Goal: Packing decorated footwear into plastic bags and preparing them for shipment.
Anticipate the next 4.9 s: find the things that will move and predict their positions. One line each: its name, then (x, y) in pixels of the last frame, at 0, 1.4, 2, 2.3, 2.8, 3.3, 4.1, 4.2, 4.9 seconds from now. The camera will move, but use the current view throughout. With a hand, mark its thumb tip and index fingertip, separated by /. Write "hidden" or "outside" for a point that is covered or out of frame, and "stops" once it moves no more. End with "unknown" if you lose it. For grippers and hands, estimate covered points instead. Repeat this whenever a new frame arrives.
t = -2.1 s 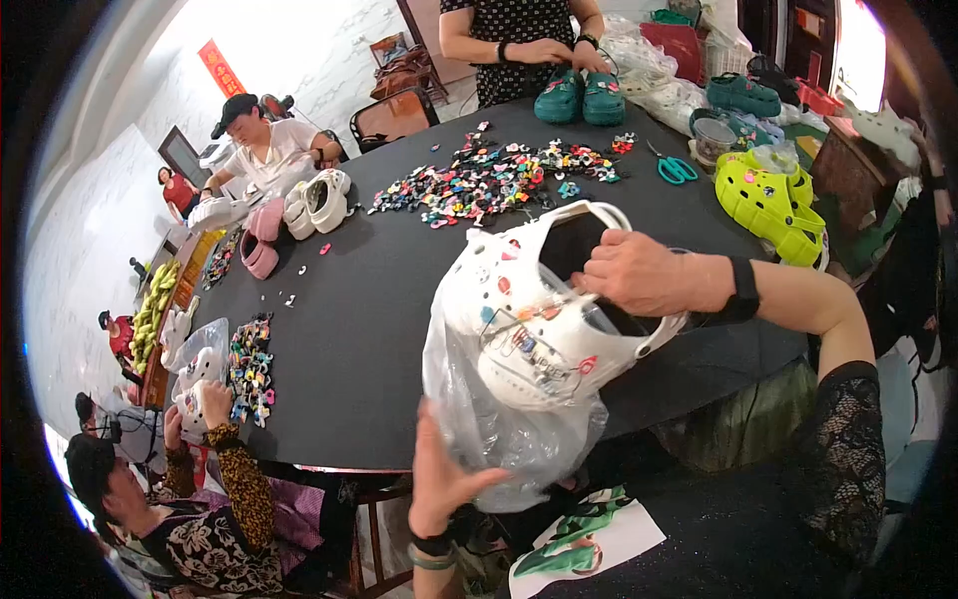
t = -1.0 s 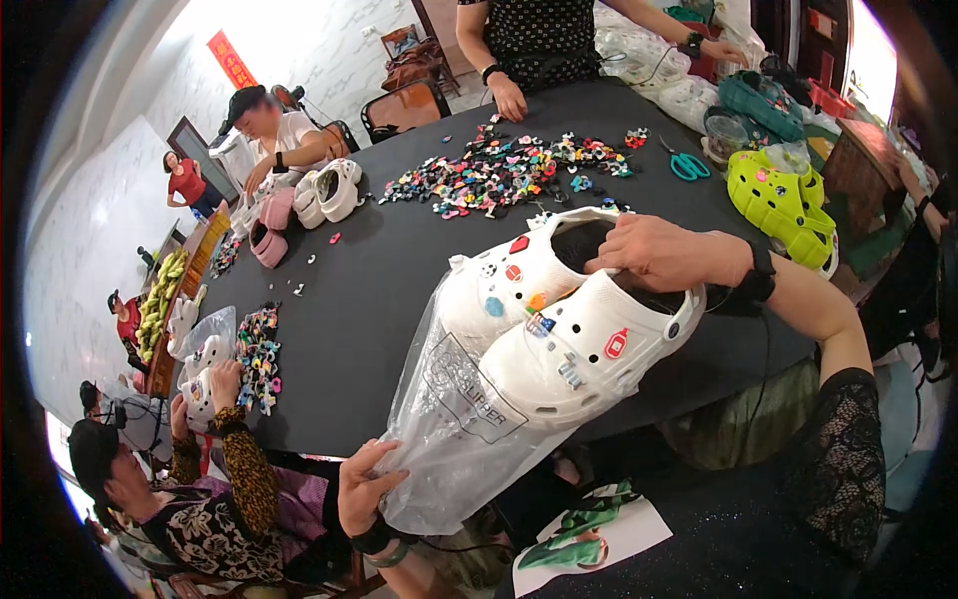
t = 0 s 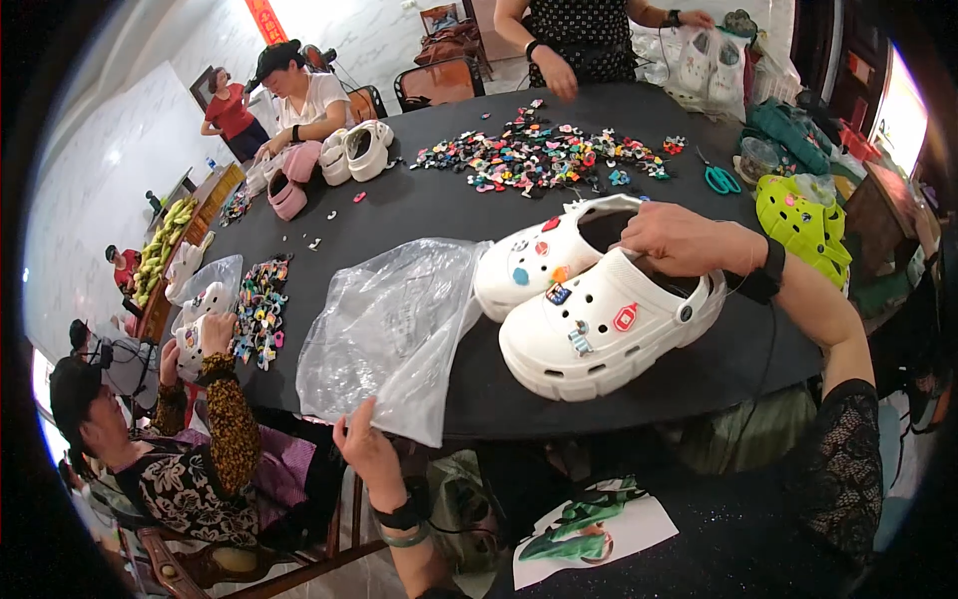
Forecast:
white clog with red bottle charm: (606, 326) (597, 283) stops
white clog with sports charms: (551, 255) (601, 213) stops
clear plastic bag with printed label: (389, 337) (450, 381) (443, 385) (444, 390) (461, 390) (477, 383) (470, 367) (462, 364) (490, 385)
left hand: (368, 428)/(370, 400) (548, 443)/(544, 429) (384, 466)/(392, 443) (445, 486)/(448, 461) (377, 475)/(350, 456) (389, 427)/(394, 422) (476, 443)/(448, 381) (466, 445)/(445, 388) (488, 429)/(480, 395)
right hand: (640, 262)/(624, 263) (707, 340)/(701, 281) (566, 429)/(525, 426) (538, 384)/(492, 361) (593, 433)/(533, 422) (564, 354)/(553, 347) (526, 418)/(500, 353) (515, 408)/(492, 360) (506, 436)/(472, 384)

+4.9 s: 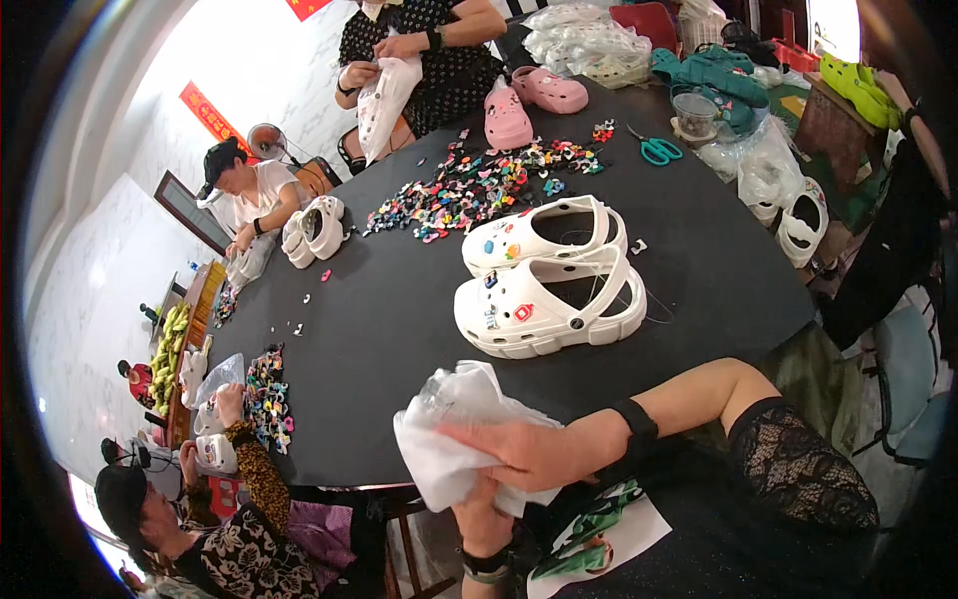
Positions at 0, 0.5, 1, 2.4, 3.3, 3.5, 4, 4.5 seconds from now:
white clog with red bottle charm: (545, 308) (545, 308) (545, 308) (545, 308) (545, 308) (545, 308) (545, 308) (451, 318)
white clog with sports charms: (542, 235) (542, 235) (542, 235) (542, 235) (542, 235) (542, 235) (542, 235) (532, 324)
clear plastic bag with printed label: (461, 431) (535, 430) (587, 284) (590, 271) (549, 264) (561, 281) (567, 269) (433, 369)
left hand: (471, 470)/(463, 438) (543, 482)/(529, 403) (558, 413)/(547, 396) (571, 413)/(563, 405) (559, 417)/(555, 410) (567, 415)/(560, 408) (559, 414)/(551, 402) (474, 411)/(418, 375)
right hand: (474, 478)/(432, 439) (581, 451)/(526, 410) (614, 310)/(590, 299) (589, 240)/(540, 206) (581, 318)/(560, 292) (545, 273)/(539, 260) (558, 187)/(576, 199) (573, 405)/(571, 364)

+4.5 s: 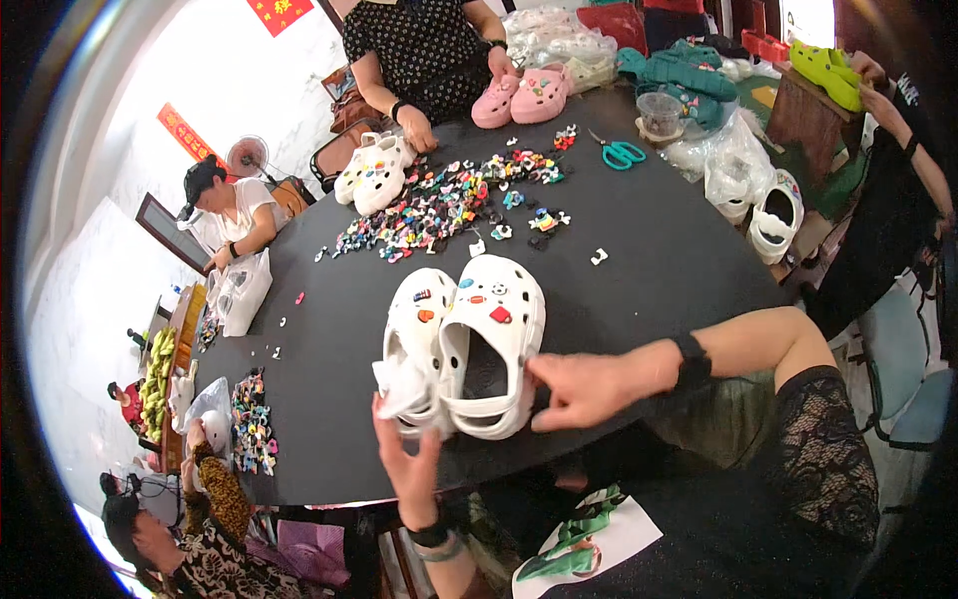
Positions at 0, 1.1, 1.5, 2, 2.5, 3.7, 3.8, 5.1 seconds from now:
white clog with red bottle charm: (415, 337) (416, 343) (416, 343) (416, 343) (416, 343) (416, 343) (416, 343) (456, 358)
white clog with sports charms: (491, 341) (495, 351) (489, 354) (499, 353) (495, 356) (495, 357) (496, 357) (493, 302)
clear plastic bag with printed label: (401, 386) (381, 385) (381, 385) (381, 385) (381, 385) (381, 385) (381, 385) (472, 358)
left hand: (441, 426)/(387, 393) (469, 351)/(482, 336) (478, 352)/(489, 339) (482, 350)/(495, 339) (494, 351)/(502, 331) (506, 349)/(516, 333) (505, 349)/(515, 333) (447, 409)/(437, 382)
right hand: (535, 419)/(534, 378) (526, 348)/(506, 327) (496, 353)/(484, 333) (509, 362)/(509, 349) (511, 330)/(511, 314) (520, 330)/(509, 302) (519, 330)/(510, 299) (548, 317)/(529, 317)

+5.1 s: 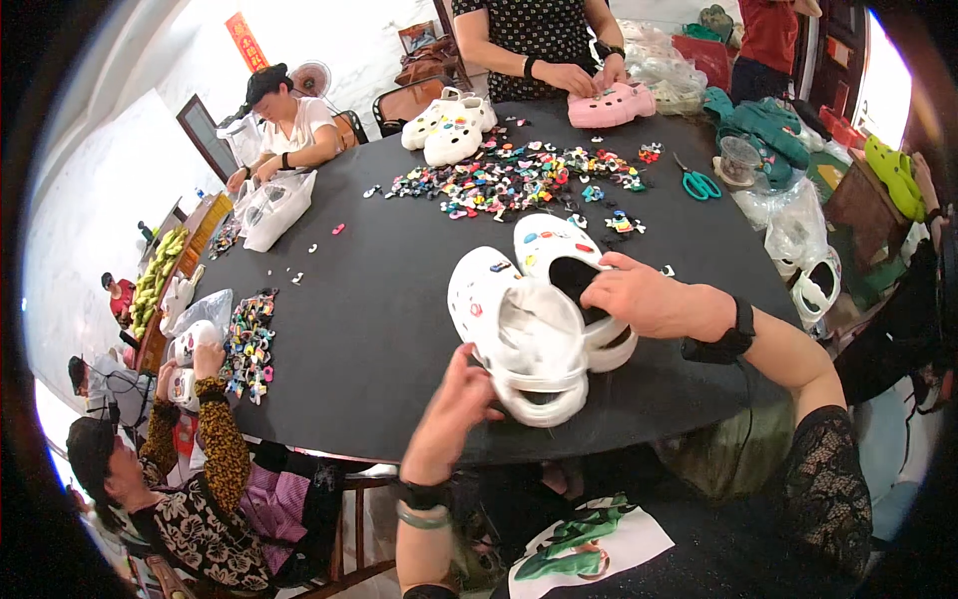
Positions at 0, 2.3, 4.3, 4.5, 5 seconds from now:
white clog with red bottle charm: (509, 329) hidden (751, 232) stops
white clog with sports charms: (572, 282) hidden (801, 263) stops
clear plastic bag with printed label: (534, 332) hidden hidden hidden (779, 222)
pink clog with purple and blue charms: hidden hidden outside (180, 493) (486, 318)
pink clog with green and red charms: hidden hidden outside (317, 545) (586, 306)
clear crinkled plastic bag: hidden hidden outside (296, 565) (545, 351)
left hand: (490, 379)/(477, 349) (500, 524)/(497, 526) outside outside (546, 343)/(537, 317)
right hand: (613, 313)/(596, 308) (667, 244)/(642, 218) (439, 449)/(408, 414) (484, 405)/(474, 377) (672, 333)/(661, 297)

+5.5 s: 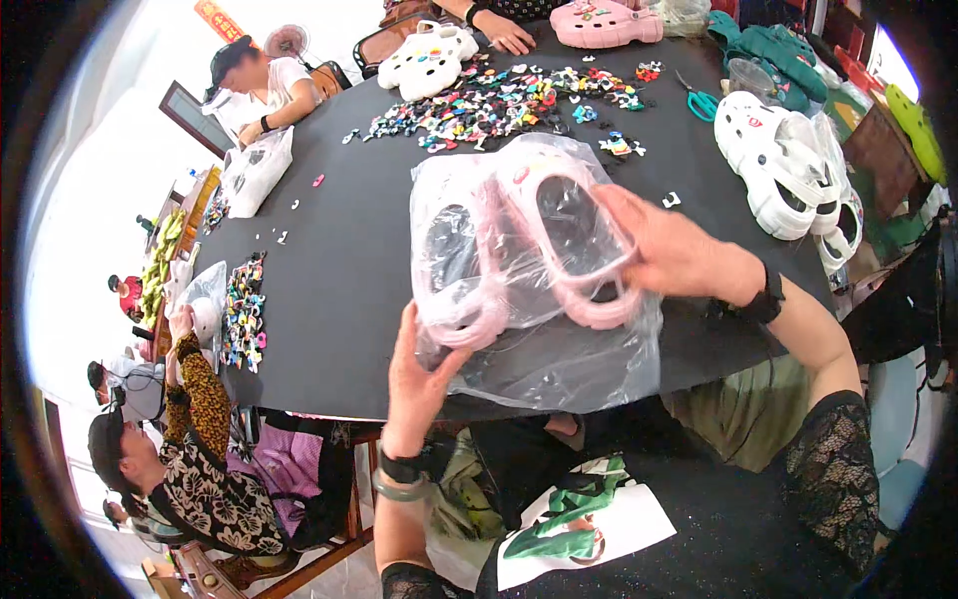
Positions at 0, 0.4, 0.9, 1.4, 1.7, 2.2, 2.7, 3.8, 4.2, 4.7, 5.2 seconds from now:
pink clog with purple and blue charms: (457, 252) (509, 271) (526, 296) (551, 373) (583, 428) (626, 286) (630, 247) (618, 257) stops
pink clog with green and red charms: (569, 228) (582, 202) (547, 206) (549, 265) (556, 315) (617, 188) (611, 168) stops
clear crinkled plastic bag: (536, 282) (546, 270) (563, 299) (565, 324) (581, 355) (401, 306) (416, 316) (441, 393) (471, 386) (494, 417) (675, 241)
left hand: (461, 349)/(419, 302) (472, 352)/(494, 359) (551, 415)/(556, 400) (395, 320)/(428, 305) (427, 325)/(448, 340) (297, 377)/(289, 369) (369, 411)/(370, 398) (406, 471)/(328, 448) (425, 416)/(382, 389) (482, 441)/(480, 407) (472, 379)/(480, 376)
right hand: (617, 270)/(602, 186) (636, 349)/(622, 324) (586, 273)/(581, 232) (619, 330)/(576, 310) (637, 367)/(606, 353) (676, 255)/(668, 228) (674, 203)/(670, 178) (575, 403)/(553, 403) (535, 368)/(521, 345) (518, 415)/(460, 422) (672, 247)/(665, 228)

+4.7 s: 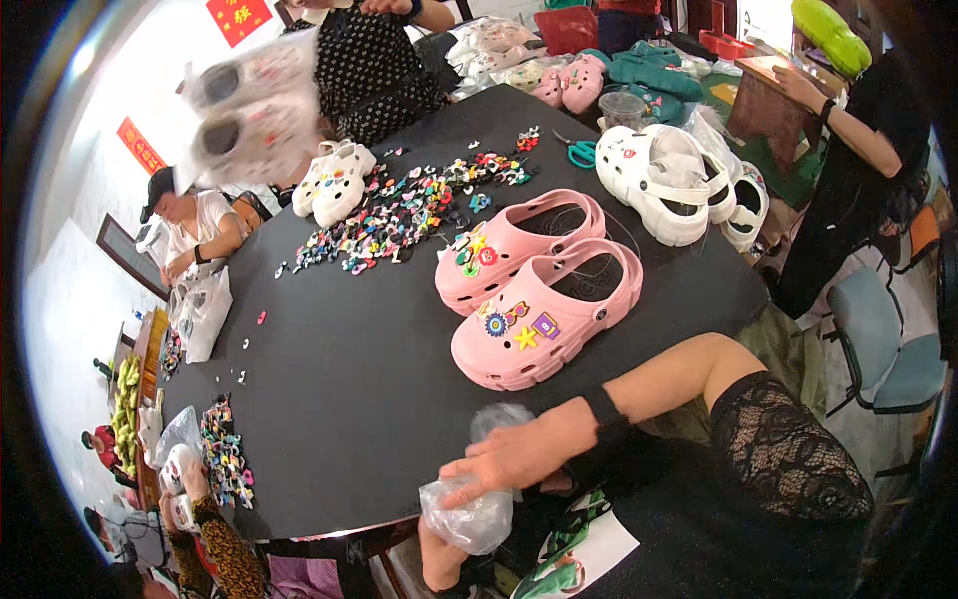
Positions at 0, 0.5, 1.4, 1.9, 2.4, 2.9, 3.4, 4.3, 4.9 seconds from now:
pink clog with purple and blue charms: (542, 316) (542, 316) (542, 316) (542, 316) (490, 366) (409, 393) (394, 389) (413, 372) (413, 372)
pink clog with green and red charms: (512, 247) (512, 247) (512, 247) (512, 247) (551, 303) (498, 364) (488, 376) (484, 426) (489, 420)
clear crinkled plastic bag: (476, 494) (581, 290) (573, 286) (567, 283) (511, 363) (407, 418) (373, 421) (380, 403) (380, 403)
left hand: (476, 519)/(462, 490) (446, 468)/(452, 464) (460, 445)/(458, 438) (481, 448)/(476, 437) (556, 447)/(471, 398) (402, 475)/(380, 416) (358, 450)/(365, 427) (472, 412)/(483, 389) (479, 414)/(482, 398)
right hand: (498, 487)/(448, 507) (580, 296)/(568, 284) (532, 293)/(497, 277) (572, 286)/(571, 282) (535, 335)/(551, 328) (533, 425)/(512, 414) (497, 300)/(481, 289) (535, 416)/(510, 353) (507, 429)/(516, 411)

